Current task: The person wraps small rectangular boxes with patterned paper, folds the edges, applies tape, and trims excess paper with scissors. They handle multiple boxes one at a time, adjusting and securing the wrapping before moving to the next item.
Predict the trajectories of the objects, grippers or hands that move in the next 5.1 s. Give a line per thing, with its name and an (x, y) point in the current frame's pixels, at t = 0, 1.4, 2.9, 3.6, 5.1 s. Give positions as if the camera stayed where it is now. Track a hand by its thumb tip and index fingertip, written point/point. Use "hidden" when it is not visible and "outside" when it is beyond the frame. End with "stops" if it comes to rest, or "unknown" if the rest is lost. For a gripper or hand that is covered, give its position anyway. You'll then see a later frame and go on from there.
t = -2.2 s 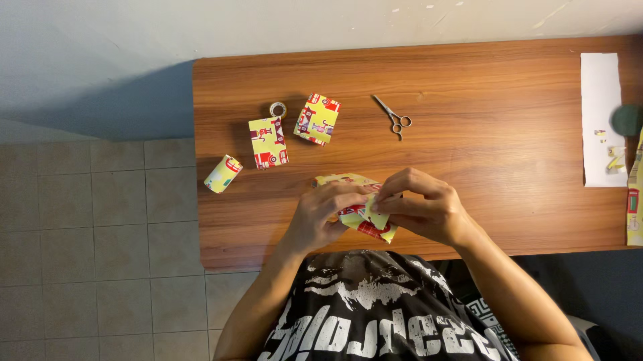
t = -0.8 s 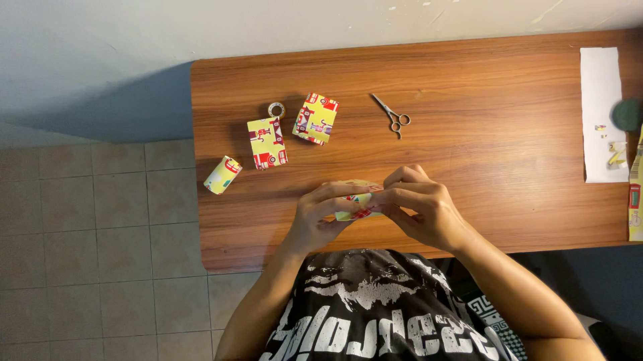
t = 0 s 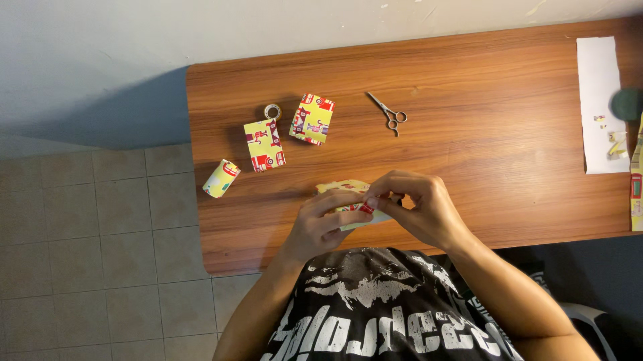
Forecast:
long box in yellow patterned wrapping paper: (354, 204) (383, 181) (379, 191) (370, 194) (379, 198)
small roll of clear tape: (272, 112) (272, 112) (272, 112) (272, 112) (341, 163)
left hand: (360, 222)/(365, 214) (327, 180)/(323, 183) (335, 191)/(337, 174) (316, 179)/(312, 173) (353, 174)/(339, 150)
right hand: (377, 202)/(373, 199) (341, 208)/(334, 184) (353, 211)/(341, 173) (349, 213)/(331, 180) (372, 162)/(369, 151)

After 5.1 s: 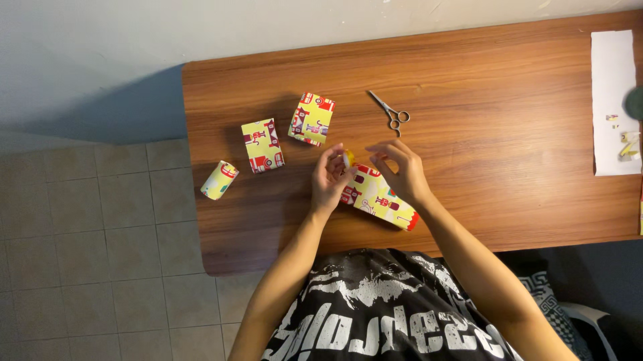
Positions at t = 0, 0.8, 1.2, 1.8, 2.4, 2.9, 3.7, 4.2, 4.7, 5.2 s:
small roll of clear tape: (343, 160) (345, 163) (346, 163) (352, 166) (349, 173) (351, 170) stops
metal scissors: (389, 111) (389, 111) (389, 111) (389, 111) (389, 111) (389, 111) (387, 136) (383, 136) (382, 141) (397, 163)
left hand: (355, 171)/(340, 146) (359, 173)/(347, 150) (359, 173)/(348, 151) (360, 173)/(354, 154) (359, 167)/(351, 149) (359, 168)/(359, 152) (363, 172)/(359, 148) stops
right hand: (374, 159)/(370, 147) (362, 164)/(357, 153) (362, 164)/(360, 154) (361, 157)/(361, 151) (363, 148)/(362, 144) (364, 144)/(364, 142) (400, 133)/(401, 126) (371, 154)/(392, 110) (396, 143)/(392, 127) (410, 174)/(403, 163)

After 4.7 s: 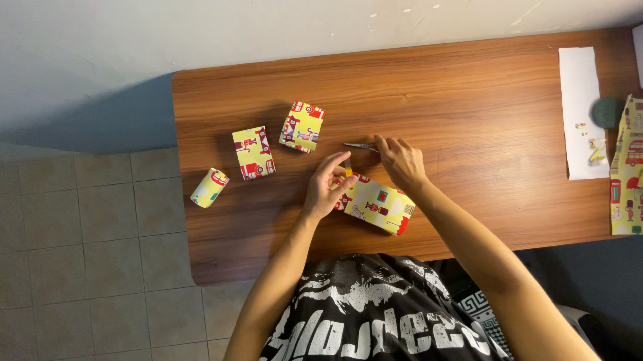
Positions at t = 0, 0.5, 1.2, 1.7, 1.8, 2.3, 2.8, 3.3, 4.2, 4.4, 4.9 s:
long box in yellow patterned wrapping paper: (373, 203) (373, 203) (373, 203) (373, 203) (373, 203) (373, 203) (373, 203) (367, 199) (367, 195) (367, 195) (361, 193)
small roll of clear tape: (344, 173) (343, 174) (347, 180) (347, 181) (347, 181) (347, 182) (382, 148) (388, 138) stops
metal scissors: (371, 147) (386, 168) (392, 135) (388, 134) (387, 134) stops
left hand: (355, 179)/(349, 154) (356, 180)/(347, 153) (359, 186)/(334, 145) (360, 189)/(333, 146) (360, 190)/(336, 147) (361, 191)/(333, 146) (330, 171)/(325, 164) (314, 173)/(314, 170) (320, 178)/(318, 175) (325, 188)/(321, 176) (320, 196)/(321, 177)
right hand: (384, 149)/(380, 134) (399, 179)/(391, 169) (404, 142)/(403, 133) (356, 151)/(353, 145) (352, 154)/(348, 150) (353, 174)/(361, 143) (377, 151)/(390, 115) (340, 214)/(333, 163) (337, 211)/(336, 165) stops

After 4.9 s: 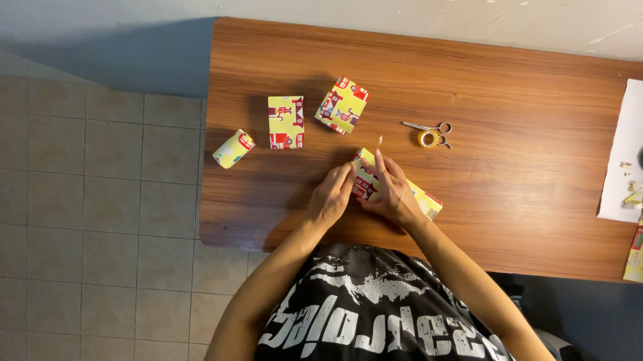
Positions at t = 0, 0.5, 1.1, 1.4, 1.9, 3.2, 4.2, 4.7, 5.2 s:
long box in yellow patterned wrapping paper: (394, 188) (395, 192) (390, 195) (389, 197) (396, 194) (389, 189) (375, 177) (377, 174) (388, 188)
left hand: (347, 181)/(354, 163) (355, 177)/(344, 153) (359, 178)/(345, 143) (360, 178)/(343, 142) (356, 174)/(342, 142) (351, 169)/(343, 153) (381, 203)/(346, 161) (359, 184)/(349, 164) (360, 186)/(355, 155)
right hand: (360, 199)/(376, 150) (369, 167)/(370, 163) (364, 161)/(364, 155) (359, 166)/(364, 156) (357, 167)/(364, 160) (359, 163)/(377, 148) (405, 198)/(400, 194) (390, 193)/(399, 169) (396, 193)/(403, 168)

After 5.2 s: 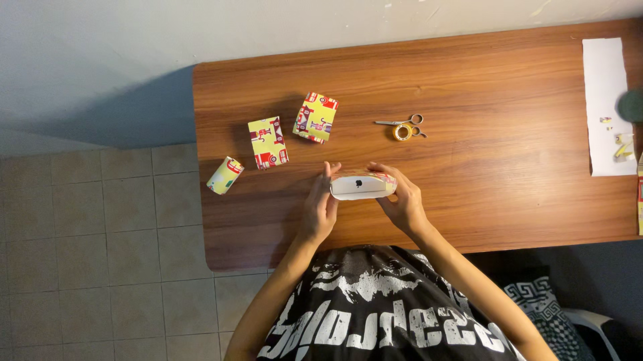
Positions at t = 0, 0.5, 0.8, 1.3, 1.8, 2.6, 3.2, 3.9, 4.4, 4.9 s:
left hand: (339, 191)/(325, 162) (340, 190)/(327, 174) (339, 191)/(333, 180) (348, 194)/(342, 185) (351, 196)/(348, 183) (348, 196)/(352, 178) (345, 193)/(354, 176) (343, 195)/(357, 184) (345, 190)/(357, 175) (347, 189)/(358, 174)
right hand: (374, 191)/(373, 166) (379, 188)/(389, 170) (381, 188)/(392, 166) (361, 178)/(355, 171) (367, 221)/(353, 193) (364, 171)/(360, 164) (371, 181)/(353, 169) (359, 184)/(358, 179) (362, 179)/(362, 175) (372, 184)/(365, 179)

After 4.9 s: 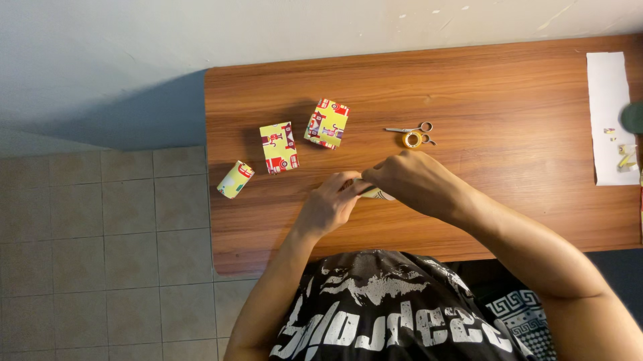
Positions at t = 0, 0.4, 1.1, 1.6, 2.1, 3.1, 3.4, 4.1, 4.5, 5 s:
long box in yellow patterned wrapping paper: (373, 192) (363, 193) (375, 176) (380, 183) (381, 184) (377, 174) (384, 176) (378, 180) stops
left hand: (358, 192)/(370, 177) (357, 192)/(369, 182) (368, 192)/(370, 181) (367, 194)/(366, 186) (370, 194)/(367, 187) (363, 188)/(366, 177) (362, 188)/(373, 181) (370, 190)/(364, 185) (364, 189)/(370, 185) (364, 191)/(370, 184)
right hand: (383, 187)/(376, 182) (359, 181)/(362, 176) (379, 209)/(367, 184) (393, 196)/(414, 146) (392, 188)/(399, 159) (384, 191)/(391, 186) (386, 176)/(382, 146) (382, 167)/(383, 169) (422, 161)/(416, 152) (398, 190)/(397, 180)

